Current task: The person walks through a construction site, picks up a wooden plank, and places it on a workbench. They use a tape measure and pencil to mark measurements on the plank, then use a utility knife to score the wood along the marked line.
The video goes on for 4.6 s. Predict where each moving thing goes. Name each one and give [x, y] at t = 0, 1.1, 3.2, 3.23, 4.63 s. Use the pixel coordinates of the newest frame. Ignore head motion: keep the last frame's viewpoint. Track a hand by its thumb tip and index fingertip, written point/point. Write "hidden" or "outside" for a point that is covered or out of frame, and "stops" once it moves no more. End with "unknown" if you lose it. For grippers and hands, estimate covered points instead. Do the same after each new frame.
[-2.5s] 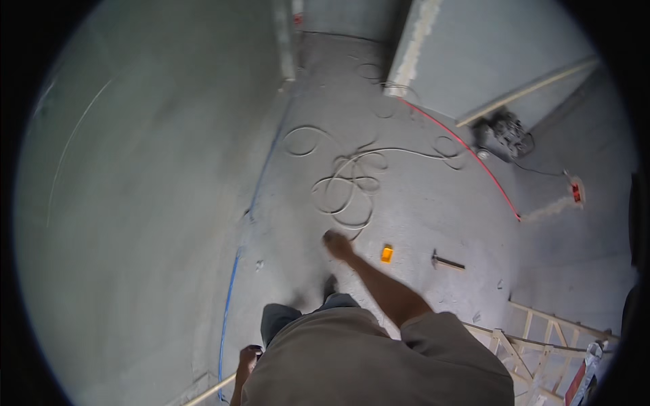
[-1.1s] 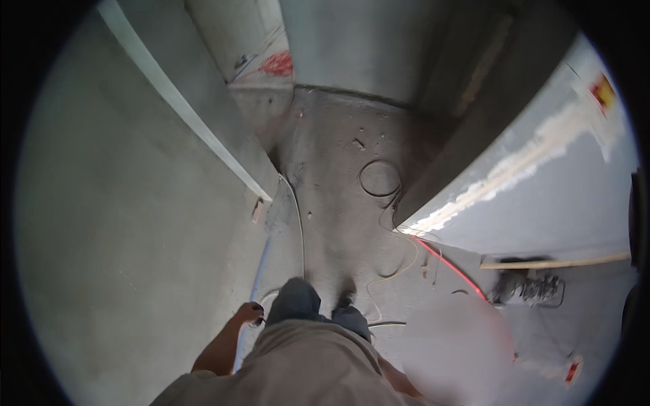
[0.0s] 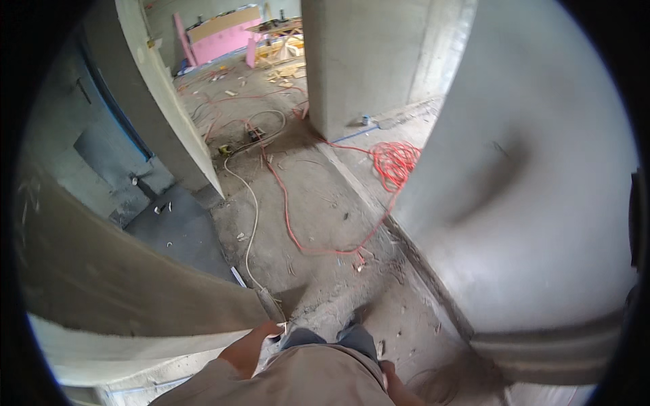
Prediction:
black and blue tape measure: [275, 336] [267, 151] [202, 82] [200, 80] [219, 45]
left hand: [281, 328]/[275, 327] [270, 145]/[271, 151] [203, 80]/[203, 82] [202, 78]/[202, 80] [219, 44]/[221, 44]
right hand: [374, 364]/[376, 365] [353, 172]/[354, 175] [242, 61]/[242, 63] [242, 62]/[242, 63] [220, 43]/[223, 41]

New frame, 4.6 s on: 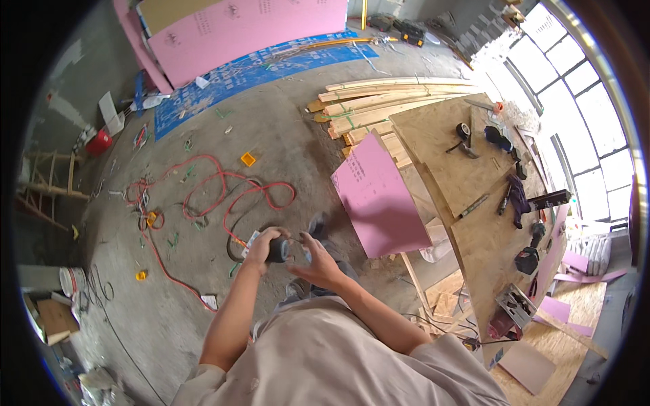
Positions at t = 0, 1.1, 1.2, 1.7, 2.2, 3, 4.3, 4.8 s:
black and blue tape measure: [277, 249] [440, 125] [441, 126] [446, 136] [444, 144] [427, 118] [313, 79] [317, 83]
long narrow wooden plank: hidden hidden hidden [384, 116] [385, 111] [419, 80] [383, 62] [392, 61]
long narrow wooden plank: hidden hidden hidden [381, 113] [382, 108] [416, 80] [377, 58] [371, 53]
left hand: [274, 235]/[283, 233] [316, 112]/[315, 114] [322, 115]/[322, 117] [329, 133]/[324, 137] [330, 126]/[329, 129] [378, 92]/[380, 94] [323, 74]/[318, 80] [294, 69]/[289, 72]
right hand: [292, 265]/[305, 233] [433, 123]/[445, 127] [436, 123]/[449, 129] [436, 136]/[448, 142] [436, 142]/[446, 149] [419, 113]/[430, 118] [322, 75]/[320, 81] [333, 85]/[329, 85]

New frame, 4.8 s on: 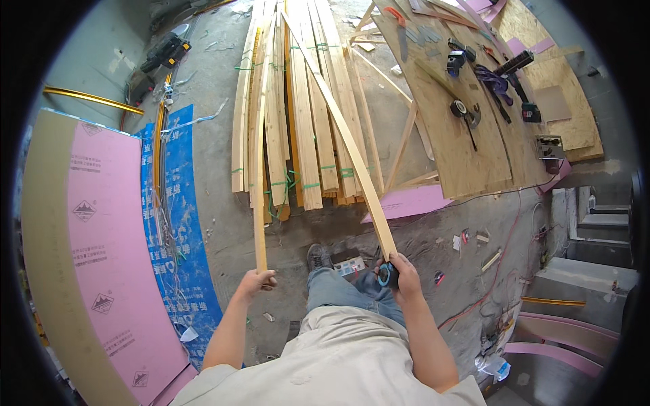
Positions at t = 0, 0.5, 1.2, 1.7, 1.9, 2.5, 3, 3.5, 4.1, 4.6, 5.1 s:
black and blue tape measure: [387, 274] [392, 305] [410, 317] [394, 307] [387, 306] [387, 310] [378, 311] [366, 300] [395, 290] hidden hidden
long narrow wooden plank: [337, 122] [367, 167] [394, 197] [370, 185] [364, 191] [361, 189] [351, 181] [315, 167] [330, 141] [356, 187] [389, 256]
long narrow wooden plank: [260, 132] [305, 151] [310, 155] [340, 155] [334, 163] [278, 169] [298, 159] [289, 178] [289, 178] hidden hidden
left hand: [272, 270]/[273, 277] [312, 263]/[325, 274] [315, 261]/[324, 274] [374, 251]/[374, 253] [371, 253]/[374, 255] [285, 275]/[303, 273] [316, 267]/[330, 276] [338, 279]/[350, 292] [360, 293]/[350, 299] [315, 184]/[322, 198] [365, 208]/[373, 216]
right hand: [394, 253]/[385, 255] [397, 285]/[392, 288] [420, 295]/[409, 301] [401, 288]/[394, 296] [396, 283]/[384, 294] [394, 279]/[384, 296] [384, 276]/[368, 298] [359, 271]/[341, 282] [379, 277]/[374, 275] [434, 393]/[435, 389] [440, 397]/[444, 394]

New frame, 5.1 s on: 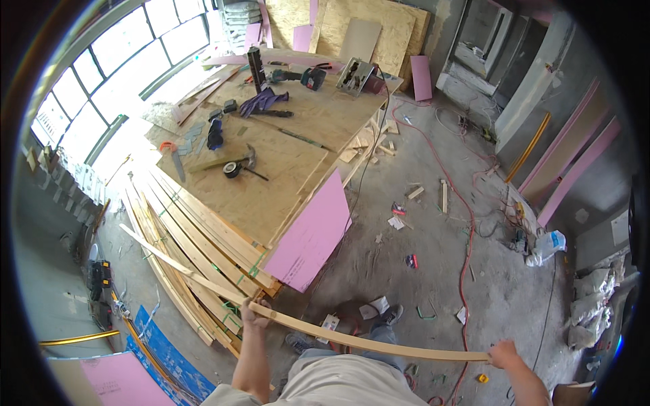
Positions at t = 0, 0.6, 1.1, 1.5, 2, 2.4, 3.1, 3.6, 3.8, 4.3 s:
black and blue tape measure: hidden hidden [478, 132] [467, 103] [457, 85] [430, 72] [399, 61] [355, 46] [347, 46] hidden
long narrow wooden plank: [279, 318] [434, 155] [454, 123] [440, 91] [440, 87] [411, 63] [363, 41] [337, 42] [326, 47] [314, 53]
left hand: [246, 297]/[254, 298] [418, 136]/[410, 130] [474, 110]/[469, 104] [444, 78]/[431, 81] [434, 78]/[428, 80] [411, 66]/[408, 66] [366, 42]/[363, 44] [345, 41]/[339, 45] [334, 47]/[330, 51] [325, 53]/[321, 56]
right hand: [486, 363]/[489, 355] [471, 224]/[456, 225] [478, 128]/[464, 127] [467, 102]/[463, 101] [454, 79]/[450, 82] [426, 68]/[424, 71] [393, 61]/[394, 63] [348, 49]/[350, 52] [341, 51]/[343, 53] [321, 53]/[315, 59]

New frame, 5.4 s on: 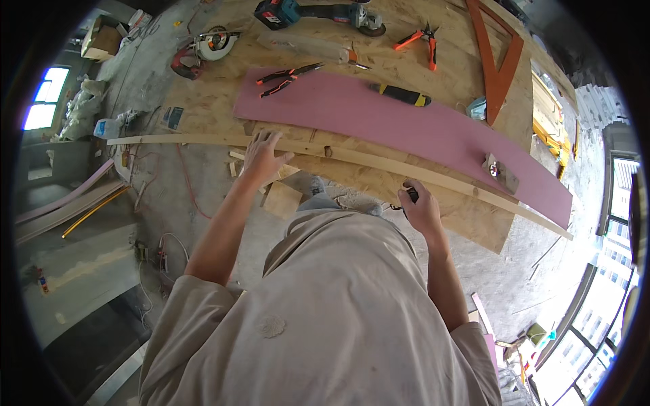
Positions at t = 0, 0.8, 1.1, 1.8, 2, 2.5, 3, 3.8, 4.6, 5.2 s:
black and blue tape measure: [410, 194] [435, 211] stops
long narrow wooden plank: [327, 151] [344, 124] [307, 151] [366, 246] [354, 234] [373, 252] [389, 208] hidden [476, 395] [499, 383]
left hand: [288, 152]/[279, 138] [302, 126]/[288, 112] [290, 167]/[283, 142] [246, 222]/[247, 212] [289, 218]/[280, 204] [330, 248]/[313, 238] [324, 265]/[304, 260] outside/[271, 378] outside outside
right hand: [403, 193]/[407, 187] [462, 178]/[479, 162] [474, 219]/[479, 214] [410, 266]/[426, 262] [438, 275]/[450, 272] [441, 300]/[452, 302] [439, 295]/[450, 293] [433, 347]/[438, 345] [404, 384]/[415, 370] [448, 351]/[460, 339]

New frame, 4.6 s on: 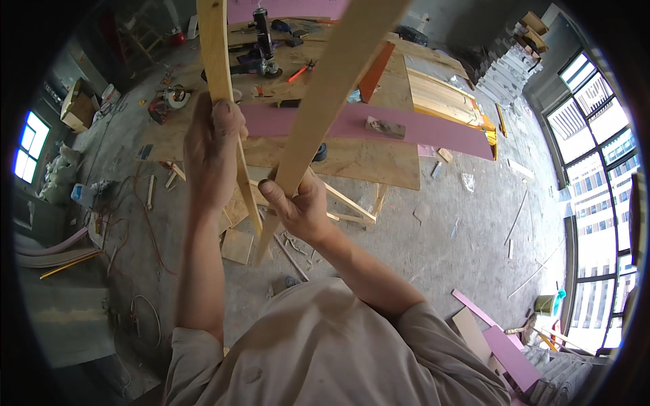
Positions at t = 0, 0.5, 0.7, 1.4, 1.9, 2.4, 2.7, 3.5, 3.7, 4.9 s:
black and blue tape measure: [320, 152] [320, 152] [320, 152] [320, 152] [313, 131] [310, 121] stops
long narrow wooden plank: [310, 122] [334, 112] [353, 174] [338, 188] [348, 170] [319, 160] [309, 166] [310, 156] [322, 158] [290, 153]
left hand: [225, 97]/[240, 102] [363, 128]/[321, 80] [286, 198]/[262, 148] [296, 189]/[293, 176] [312, 168]/[317, 145] [300, 164]/[304, 145] [297, 170]/[295, 144] [291, 165]/[289, 145] [312, 163]/[310, 143] [201, 159]/[200, 158]
right hand: [264, 183]/[274, 172] [300, 152]/[304, 140] [390, 141]/[397, 132] [435, 193]/[425, 187] [438, 167]/[431, 168] [422, 159]/[414, 169] [412, 168]/[406, 171] [369, 169]/[369, 145] [392, 171]/[391, 150] [358, 171]/[356, 148]

